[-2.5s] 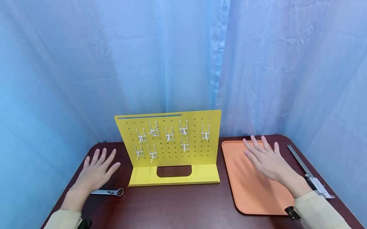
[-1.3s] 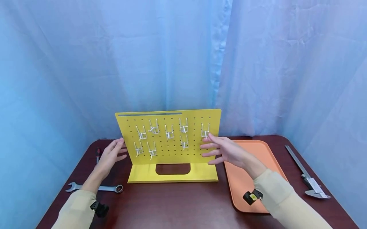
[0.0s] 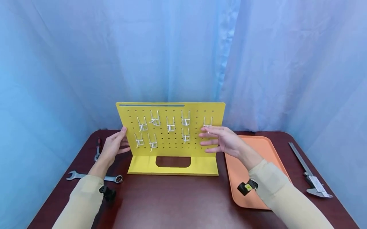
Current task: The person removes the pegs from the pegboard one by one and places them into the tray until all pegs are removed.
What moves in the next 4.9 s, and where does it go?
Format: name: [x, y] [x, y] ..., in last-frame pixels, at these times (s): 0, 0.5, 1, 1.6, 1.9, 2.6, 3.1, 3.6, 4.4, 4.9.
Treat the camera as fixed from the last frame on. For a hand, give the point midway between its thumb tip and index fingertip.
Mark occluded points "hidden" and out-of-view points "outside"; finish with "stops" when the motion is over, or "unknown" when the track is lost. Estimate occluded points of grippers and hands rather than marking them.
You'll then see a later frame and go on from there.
white wire peg hook: [208, 125] [208, 124] [208, 124] [214, 124] [227, 127] [236, 132] [235, 137] [237, 140] [233, 141] [233, 141]
right hand: [205, 129] [206, 128] [206, 129] [213, 130] [224, 133] [235, 136] [234, 141] [235, 145] stops

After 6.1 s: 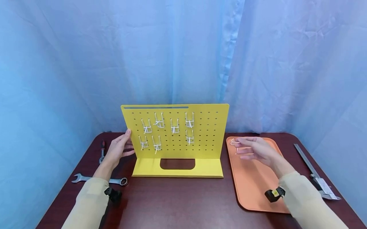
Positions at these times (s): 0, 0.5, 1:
right hand: [238, 141] [216, 132] [196, 130]

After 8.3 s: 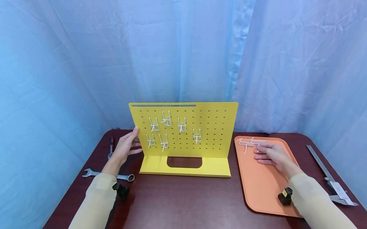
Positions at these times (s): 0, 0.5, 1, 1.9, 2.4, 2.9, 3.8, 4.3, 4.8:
right hand: [258, 145] [259, 145] [261, 147] [261, 148] [260, 150] [253, 147] [202, 136] [186, 132] [182, 130]

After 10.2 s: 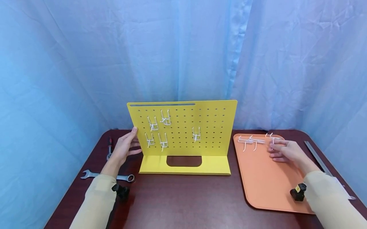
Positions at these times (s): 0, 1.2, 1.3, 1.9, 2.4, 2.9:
right hand: [270, 144] [268, 145] [268, 145] [268, 144] [249, 134] [216, 125]

